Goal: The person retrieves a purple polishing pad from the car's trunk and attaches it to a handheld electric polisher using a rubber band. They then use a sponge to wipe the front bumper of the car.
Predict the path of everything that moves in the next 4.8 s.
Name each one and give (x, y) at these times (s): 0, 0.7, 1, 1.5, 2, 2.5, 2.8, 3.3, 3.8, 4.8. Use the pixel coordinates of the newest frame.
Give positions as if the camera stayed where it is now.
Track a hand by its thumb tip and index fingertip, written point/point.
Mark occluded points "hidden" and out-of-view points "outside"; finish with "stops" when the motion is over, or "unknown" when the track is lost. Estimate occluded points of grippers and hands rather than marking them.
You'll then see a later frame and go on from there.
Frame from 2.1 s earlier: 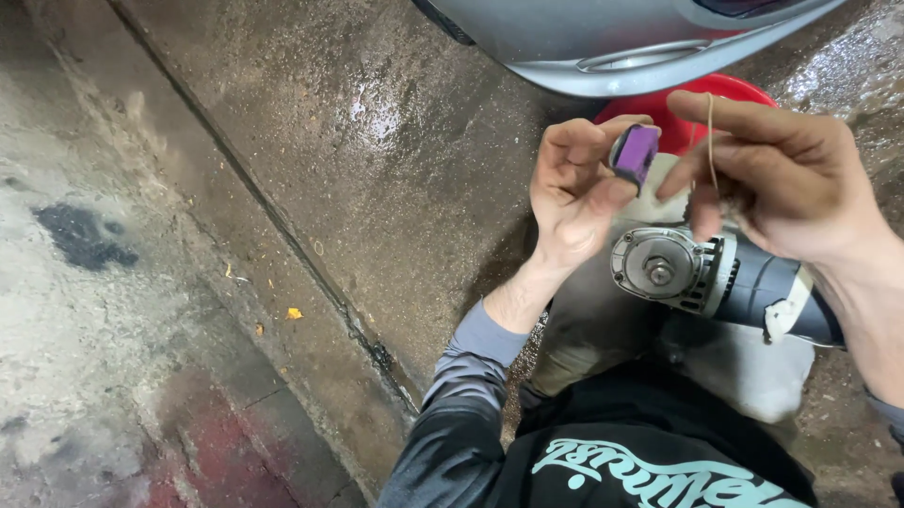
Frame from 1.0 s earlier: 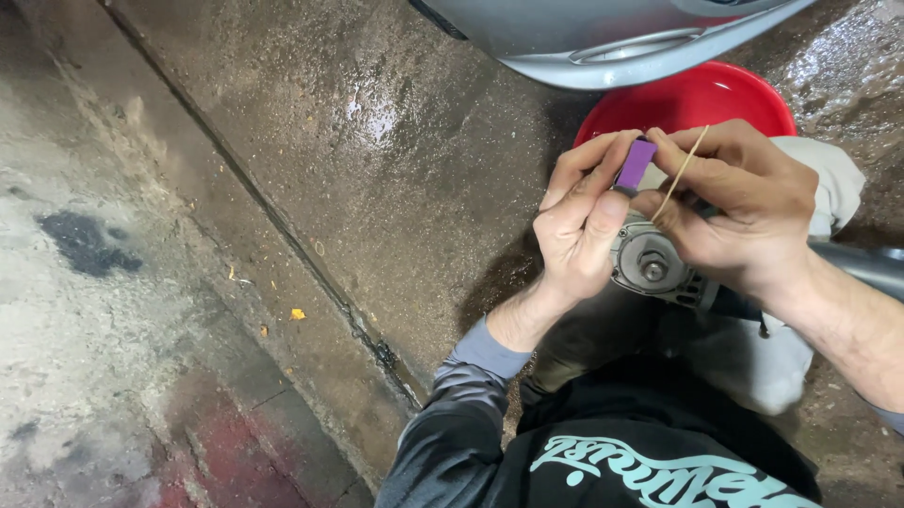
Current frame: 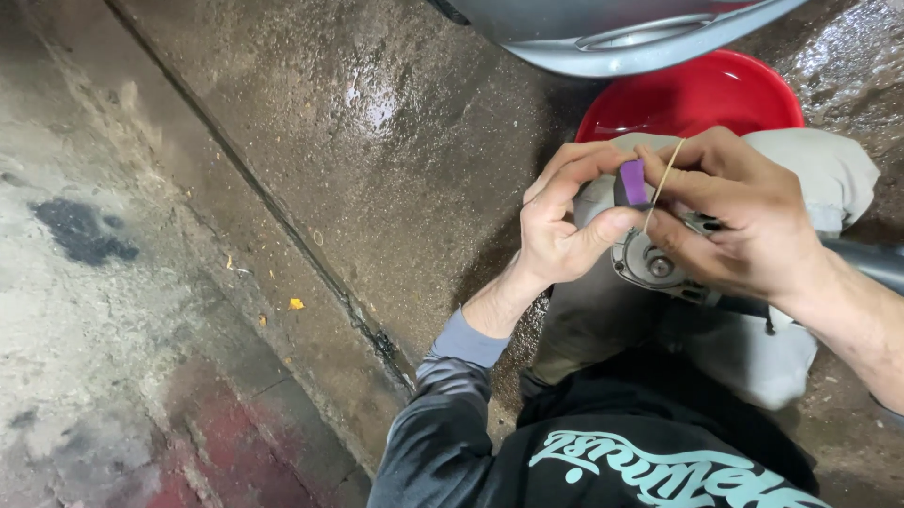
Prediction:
purple polishing pad with gray face: (631, 183) (649, 209) (637, 203) (638, 188) (640, 188) (642, 209) (634, 216) (624, 209) (623, 209) (610, 179)
tan rubber band: (662, 183) (649, 201) (643, 211) (650, 203) (656, 195) (654, 215) (648, 221) (641, 215) (643, 216) (669, 207)
left hand: (628, 219)/(617, 163) (636, 245)/(644, 183) (636, 238)/(632, 175) (630, 220)/(627, 163) (614, 223)/(625, 173) (632, 238)/(624, 182) (642, 238)/(626, 188) (623, 237)/(612, 184) (628, 222)/(611, 188) (600, 200)/(605, 177)
right hand: (637, 221)/(638, 166) (634, 251)/(660, 172) (635, 250)/(656, 163) (641, 234)/(652, 151) (638, 203)/(658, 148) (641, 236)/(655, 163) (641, 237)/(650, 171) (630, 235)/(632, 175) (637, 244)/(649, 175) (615, 250)/(638, 163)

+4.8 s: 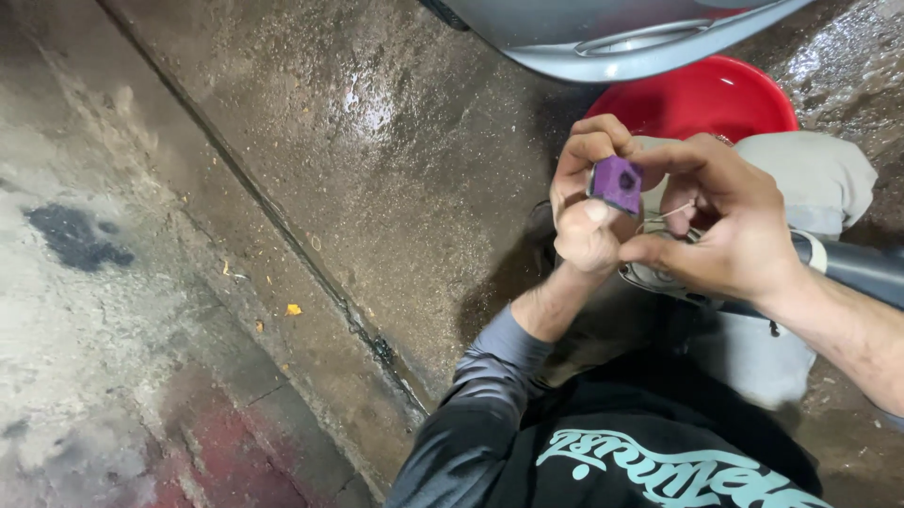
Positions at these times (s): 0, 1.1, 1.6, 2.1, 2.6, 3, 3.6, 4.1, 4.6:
purple polishing pad with gray face: (616, 183) (643, 182) (635, 168) (640, 160) (628, 165) (640, 151) (560, 126) (631, 143) (614, 138)
tan rubber band: (675, 210) (688, 206) (686, 182) (656, 213) (650, 217) (658, 192) (667, 159) (659, 111) (677, 111)
left hand: (608, 204)/(611, 181) (635, 209)/(625, 182) (626, 212)/(620, 171) (606, 206)/(621, 168) (623, 196)/(614, 175) (633, 176)/(626, 157) (551, 133)/(554, 127) (620, 147)/(621, 145) (585, 131)/(615, 140)
right hand: (622, 253)/(643, 167) (635, 222)/(657, 154) (631, 203)/(643, 136) (640, 193)/(632, 134) (631, 203)/(628, 139) (643, 185)/(642, 122) (662, 172)/(637, 126) (674, 107)/(673, 71) (681, 90)/(679, 66)

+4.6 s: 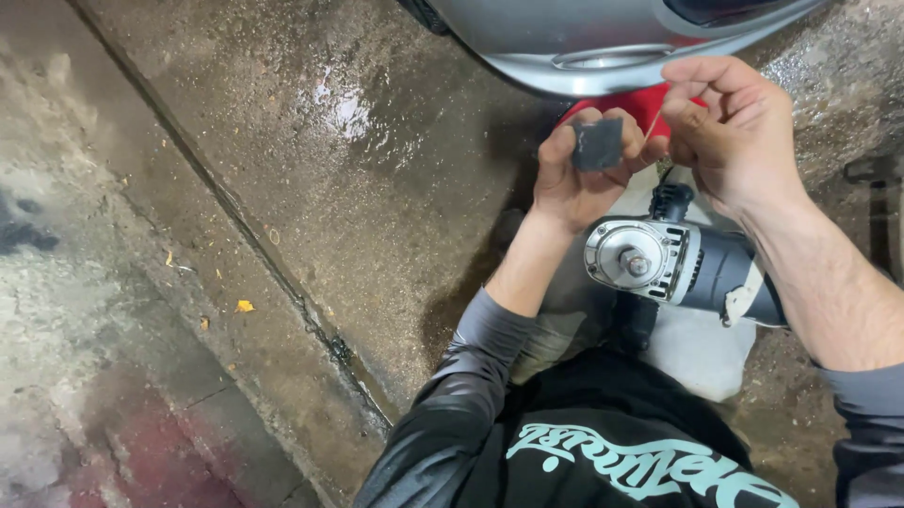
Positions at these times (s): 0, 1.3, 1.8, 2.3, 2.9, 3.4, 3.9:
purple polishing pad with gray face: (597, 144) (648, 163) (621, 143) (557, 89) (586, 107) (599, 121) (596, 125)
tan rubber band: (654, 124) (661, 163) (623, 157) (586, 143) (617, 158) stops
left hand: (571, 134)/(598, 146) (643, 190)/(633, 168) (619, 159)/(609, 149) (534, 98)/(549, 90) (558, 101)/(598, 92) (569, 110)/(607, 106) (568, 116)/(605, 116)
right hand: (659, 105)/(659, 83) (633, 199)/(648, 119) (622, 180)/(630, 171) (611, 211)/(608, 235) (647, 177)/(678, 207) (656, 162)/(680, 200) (671, 167)/(626, 198)

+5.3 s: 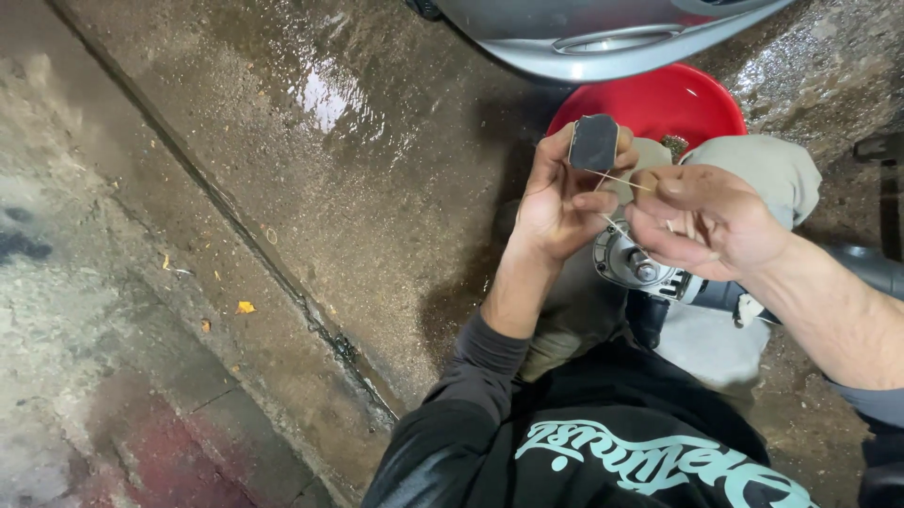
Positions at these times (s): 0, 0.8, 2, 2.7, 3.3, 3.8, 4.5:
purple polishing pad with gray face: (593, 144) (610, 192) (640, 135) (629, 94) (635, 88) (631, 86) (589, 81)
tan rubber band: (610, 178) hidden (649, 135) (647, 122) (644, 126) (641, 123) (597, 144)
left hand: (573, 127)/(609, 139) (597, 176)/(604, 176) (655, 161)/(627, 136) (632, 112)/(620, 105) (626, 115)/(623, 98) (624, 111)/(619, 95) (564, 85)/(566, 67)
right hand: (663, 185)/(685, 216) (690, 160)/(679, 191) (652, 183)/(642, 179) (647, 181)/(652, 113) (648, 181)/(647, 119) (647, 180)/(644, 110) (596, 202)/(597, 190)

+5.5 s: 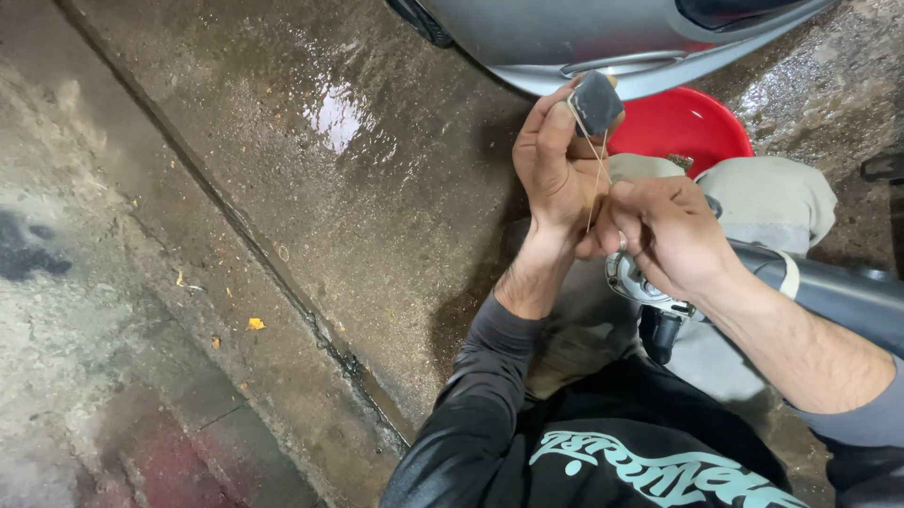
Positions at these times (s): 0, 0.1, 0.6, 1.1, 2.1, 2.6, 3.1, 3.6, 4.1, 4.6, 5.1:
purple polishing pad with gray face: (595, 104) (603, 109) (612, 157) (604, 172) (603, 181) (600, 172) (607, 168) (624, 173) (637, 161) (695, 143) (707, 152)
tan rubber band: (599, 162) (610, 167) (620, 214) (632, 207) (627, 168) (611, 171) (618, 167) (639, 158) (646, 141) (696, 123) (709, 143)
left hand: (569, 108)/(581, 89) (573, 115)/(585, 100) (588, 145)/(603, 144) (582, 149)/(600, 156) (602, 188)/(595, 187) (604, 176)/(592, 169) (612, 181)/(604, 171) (637, 201)/(623, 176) (650, 195)/(649, 112) (671, 165)/(683, 111) (675, 167)/(702, 122)
right hand: (618, 187)/(642, 244) (621, 178)/(634, 231) (650, 167)/(611, 190) (670, 166)/(625, 188) (640, 173)/(628, 172) (617, 169)/(625, 160) (625, 170)/(636, 161) (649, 166)/(625, 155) (665, 162)/(630, 138) (716, 152)/(677, 118) (727, 158)/(688, 130)

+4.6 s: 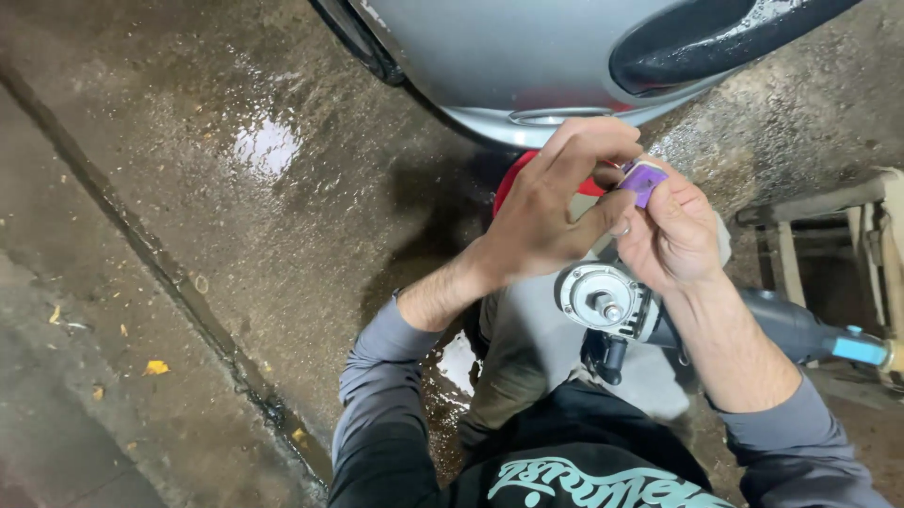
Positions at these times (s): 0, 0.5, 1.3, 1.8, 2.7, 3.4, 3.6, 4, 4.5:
purple polishing pad with gray face: (643, 183) (653, 191) (627, 211) (632, 192) (683, 211) (696, 157) (701, 154) (692, 166) (703, 166)
tan rubber band: (643, 167) (655, 183) (629, 204) (619, 190) (682, 208) (699, 155) (708, 150) (699, 162) hidden
handheld electric polisher: (664, 319) (664, 319) hidden hidden (654, 295) (673, 263) (663, 263) (659, 268) (659, 260)
left hand: (633, 198)/(638, 155) (636, 201)/(653, 165) (608, 205)/(621, 183) (624, 224)/(633, 166) (661, 252)/(643, 241) (682, 193)/(654, 196) (674, 194)/(649, 204) (663, 202)/(655, 176) (677, 196)/(649, 201)
right hand: (656, 193)/(620, 164) (666, 198)/(631, 174) (641, 217)/(624, 191) (649, 189)/(635, 174) (693, 223)/(698, 199) (703, 165)/(715, 151) (707, 165)/(716, 146) (699, 171)/(707, 156) (715, 169)/(741, 166)

